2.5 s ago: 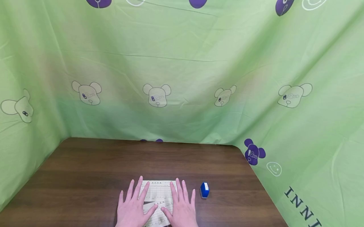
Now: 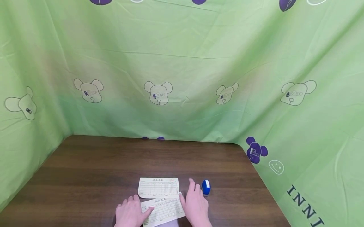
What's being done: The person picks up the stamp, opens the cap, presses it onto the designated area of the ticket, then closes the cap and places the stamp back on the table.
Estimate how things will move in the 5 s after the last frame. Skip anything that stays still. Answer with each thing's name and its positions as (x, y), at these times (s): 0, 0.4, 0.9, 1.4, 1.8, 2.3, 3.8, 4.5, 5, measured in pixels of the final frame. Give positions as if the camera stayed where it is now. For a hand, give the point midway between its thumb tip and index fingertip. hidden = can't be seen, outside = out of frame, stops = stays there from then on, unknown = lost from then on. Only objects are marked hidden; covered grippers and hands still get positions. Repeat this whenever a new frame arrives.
blue stamp: (206, 187) (206, 187) (206, 186) (206, 186) (206, 186) (206, 185) (202, 183) (192, 183) (180, 189)
translucent gray stamp cap: hidden hidden hidden hidden hidden hidden (197, 187) (185, 187) (174, 193)
left hand: (155, 207) (154, 208) (155, 210) (155, 219) (154, 221) (153, 221) (158, 212) (166, 207) (172, 204)
right hand: (195, 187) (208, 182) (217, 184) (216, 189) (216, 188) (217, 189) (214, 185) (203, 188) (192, 193)

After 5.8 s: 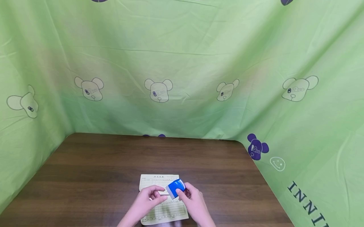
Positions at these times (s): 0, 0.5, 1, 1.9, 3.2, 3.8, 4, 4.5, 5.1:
blue stamp: (176, 188) (174, 189) (173, 191) (173, 192) (174, 194) stops
translucent gray stamp cap: (169, 192) (167, 192) (164, 192) (164, 191) (154, 187) (150, 189) (149, 189) (142, 191) (138, 191)
left hand: (176, 194) (177, 195) (176, 193) (176, 193) (165, 191) (162, 191) (160, 192) (154, 194) (152, 189)
right hand: (186, 190) (183, 191) (181, 193) (179, 195) (182, 196) stops

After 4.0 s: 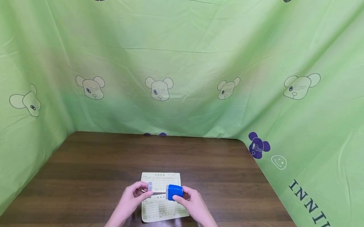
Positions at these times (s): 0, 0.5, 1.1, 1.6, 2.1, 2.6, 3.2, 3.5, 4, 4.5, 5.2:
translucent gray stamp cap: (150, 187) (142, 189) (139, 189) (136, 192) (135, 195) (133, 197) (132, 201) (131, 204) (130, 207) stops
left hand: (161, 190) (155, 192) (153, 187) (150, 191) (146, 195) (142, 198) (140, 204) (139, 205) (137, 209) (136, 212) (145, 207)

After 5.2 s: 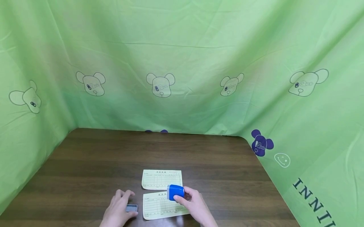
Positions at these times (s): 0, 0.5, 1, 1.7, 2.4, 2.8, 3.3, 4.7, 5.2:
blue stamp: (176, 192) (177, 194) (178, 194) (179, 196) (180, 198) (181, 199) (183, 200) (186, 202) (186, 207)
left hand: (146, 205) (159, 206) (161, 206) (163, 206) (163, 208) (164, 207) (163, 206) (164, 209) (163, 210)
right hand: (183, 195) (185, 197) (188, 198) (188, 199) (190, 200) (190, 201) (192, 204) (196, 204) (196, 209)

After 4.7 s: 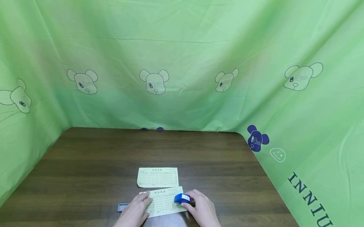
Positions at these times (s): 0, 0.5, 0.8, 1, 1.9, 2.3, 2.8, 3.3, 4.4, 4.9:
blue stamp: (182, 199) (182, 204) (181, 207) (181, 208) (181, 209) (181, 209) (180, 209) (180, 210) (183, 204) (186, 201)
right hand: (192, 201) (192, 206) (191, 208) (191, 208) (190, 208) (190, 208) (190, 209) (191, 210) (192, 206) (195, 201)

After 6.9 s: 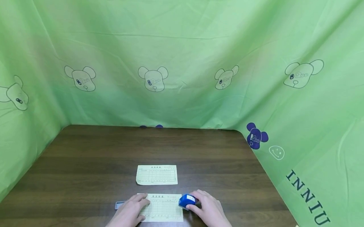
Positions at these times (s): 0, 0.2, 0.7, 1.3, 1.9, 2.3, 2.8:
left hand: (156, 210) (156, 206) (149, 189) (143, 183) (146, 179) (148, 180) (149, 180)

